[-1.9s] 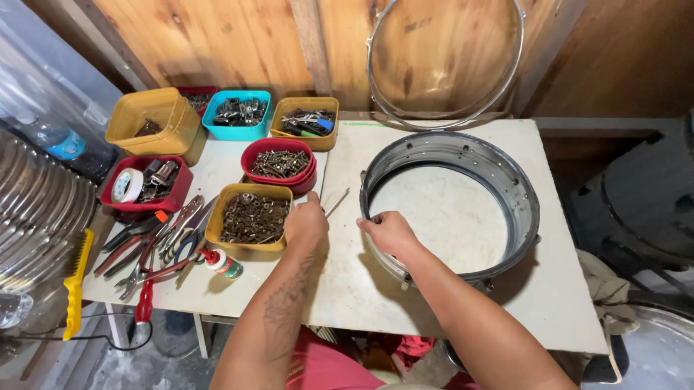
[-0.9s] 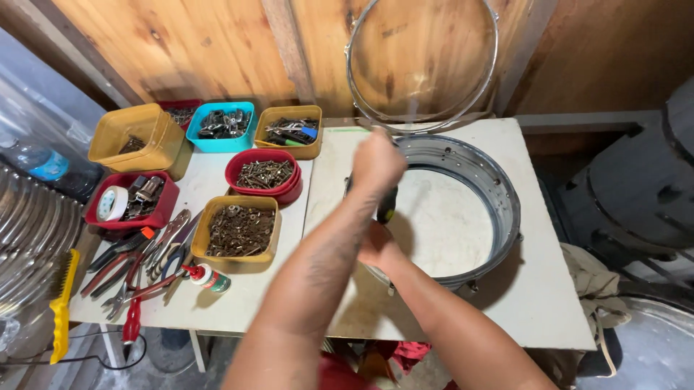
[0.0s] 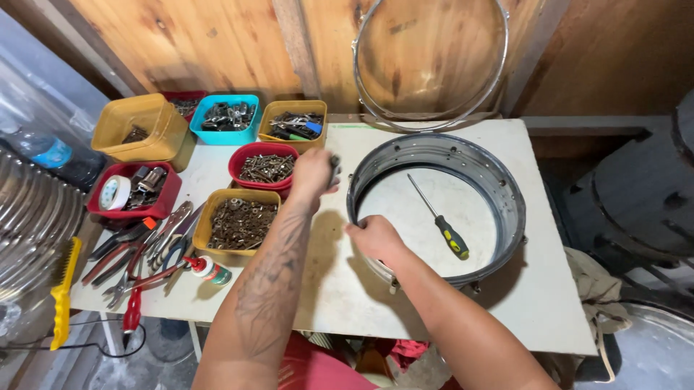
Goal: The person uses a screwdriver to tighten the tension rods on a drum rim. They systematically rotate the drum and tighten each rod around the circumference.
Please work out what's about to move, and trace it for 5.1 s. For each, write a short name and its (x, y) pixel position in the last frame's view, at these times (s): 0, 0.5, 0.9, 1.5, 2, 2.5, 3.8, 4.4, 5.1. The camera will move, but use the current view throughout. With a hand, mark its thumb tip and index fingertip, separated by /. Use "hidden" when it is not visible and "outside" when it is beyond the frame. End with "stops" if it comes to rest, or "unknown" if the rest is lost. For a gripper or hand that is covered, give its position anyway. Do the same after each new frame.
small chrome drum lug fitting: (333, 170) (345, 243) (350, 242) (347, 235) stops
left hand: (330, 156)/(335, 163) (339, 238)/(336, 230) (344, 237)/(341, 229) (349, 239)/(343, 224) (350, 241)/(346, 227) (353, 243)/(346, 226) (381, 253)/(339, 233) stops
right hand: (343, 228)/(356, 238) (357, 220)/(361, 229) (359, 223)/(360, 230) (359, 228)/(358, 229) (361, 228)/(359, 227) (358, 227)/(361, 229) (352, 227)/(354, 229) (356, 229)/(355, 232) (358, 216)/(368, 235)

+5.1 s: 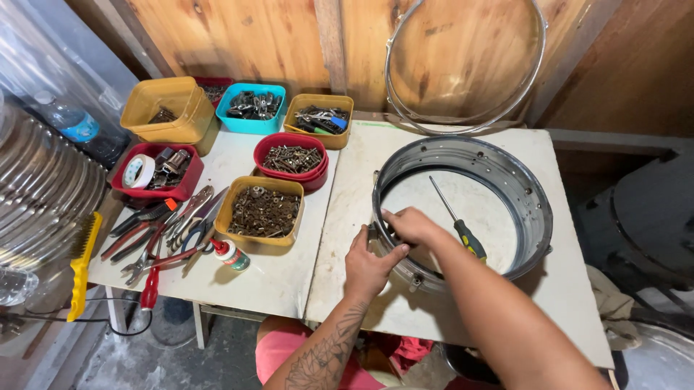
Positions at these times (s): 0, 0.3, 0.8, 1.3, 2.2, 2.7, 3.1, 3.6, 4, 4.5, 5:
small chrome drum lug fitting: (372, 231) (371, 219) (370, 195) stops
left hand: (408, 251)/(363, 230) (407, 241)/(367, 220) (385, 216)/(367, 189) (382, 215)/(364, 189) (384, 214)/(366, 188) (384, 214)/(365, 189) (384, 213)/(366, 188) (385, 213)/(366, 187) (385, 215)/(368, 187) stops
right hand: (382, 212)/(389, 232) (454, 225)/(476, 228) (460, 244)/(473, 231) (482, 237)/(476, 217) (476, 236)/(472, 216) (476, 235)/(472, 215) (480, 238)/(474, 217) (480, 234)/(478, 215) (484, 221)/(482, 213) (486, 215)/(484, 214) (476, 234)/(481, 219)

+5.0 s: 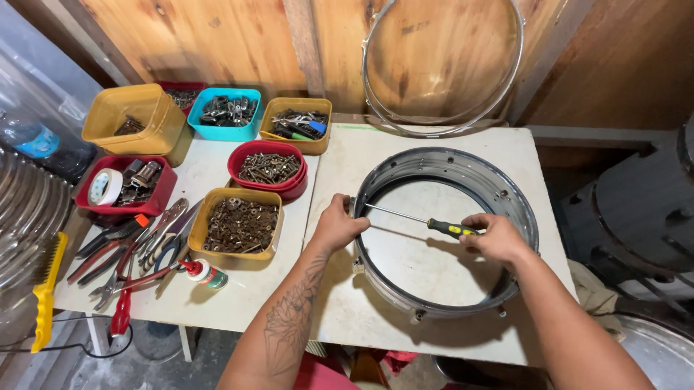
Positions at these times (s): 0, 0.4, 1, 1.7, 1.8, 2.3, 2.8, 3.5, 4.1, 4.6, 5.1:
right hand: (459, 244)/(464, 227) (462, 234)/(461, 224) (464, 227)/(459, 231) (461, 241)/(462, 225) (462, 238)/(461, 227) (460, 226)/(457, 228) (456, 248)/(456, 229) (459, 237)/(458, 224) (463, 237)/(455, 231) (443, 251)/(455, 245) (443, 259)/(453, 255)

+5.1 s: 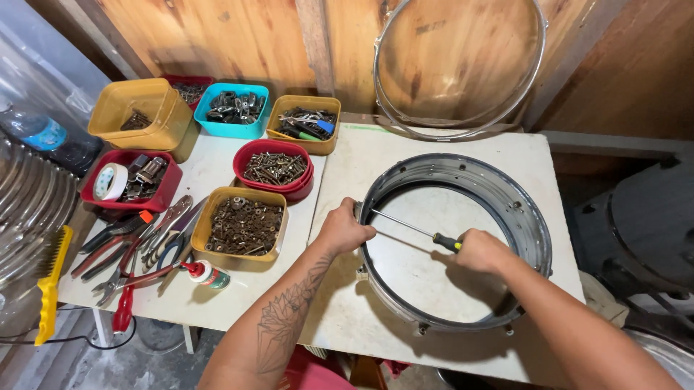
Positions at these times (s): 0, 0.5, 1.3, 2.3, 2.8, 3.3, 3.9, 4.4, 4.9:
right hand: (449, 268)/(459, 265) (446, 262)/(454, 260) (440, 271)/(452, 266) (451, 272)/(459, 262) (454, 268)/(458, 258) (441, 252)/(459, 246) (449, 254)/(459, 243) (447, 278)/(459, 268) (452, 254)/(464, 247)

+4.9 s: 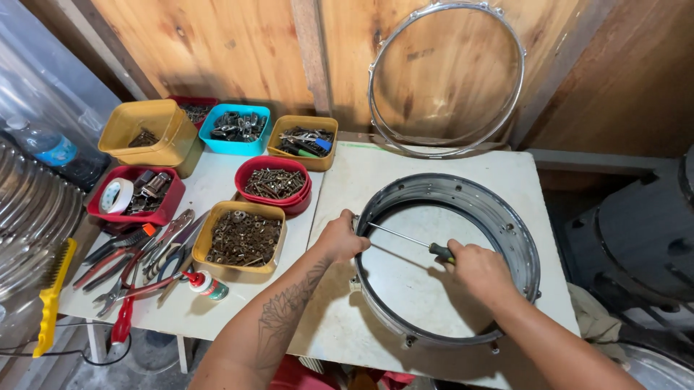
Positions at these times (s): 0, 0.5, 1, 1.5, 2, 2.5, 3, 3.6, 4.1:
right hand: (444, 265)/(455, 258) (443, 272)/(451, 255) (435, 272)/(447, 268) (436, 265)/(449, 257) (449, 274)/(454, 262) (440, 288)/(444, 280) (446, 271)/(453, 263) (441, 279)/(451, 275) (425, 290)/(439, 289)

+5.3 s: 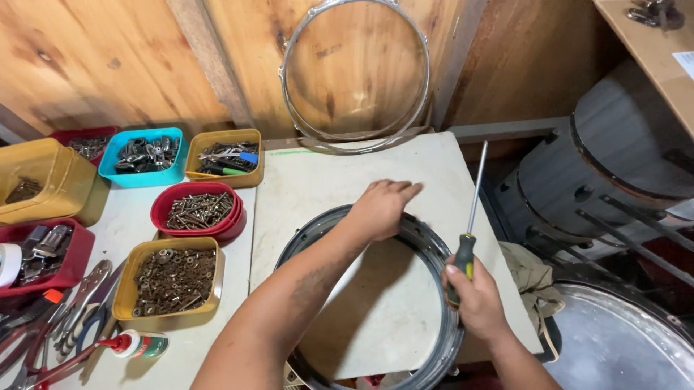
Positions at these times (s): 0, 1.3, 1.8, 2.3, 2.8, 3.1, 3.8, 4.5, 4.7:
black and yellow screwdriver: (467, 237) (370, 288) stops
left hand: (394, 218)/(421, 185) (364, 305)/(358, 302) (369, 301)/(364, 299) (370, 303)/(365, 300) (369, 302)/(364, 301) (368, 305)/(364, 303) (370, 305)/(363, 302) (378, 293)/(380, 296) (379, 296)/(378, 293)
right hand: (450, 267)/(446, 267) (421, 216)/(410, 218) (428, 249)/(416, 222) stops

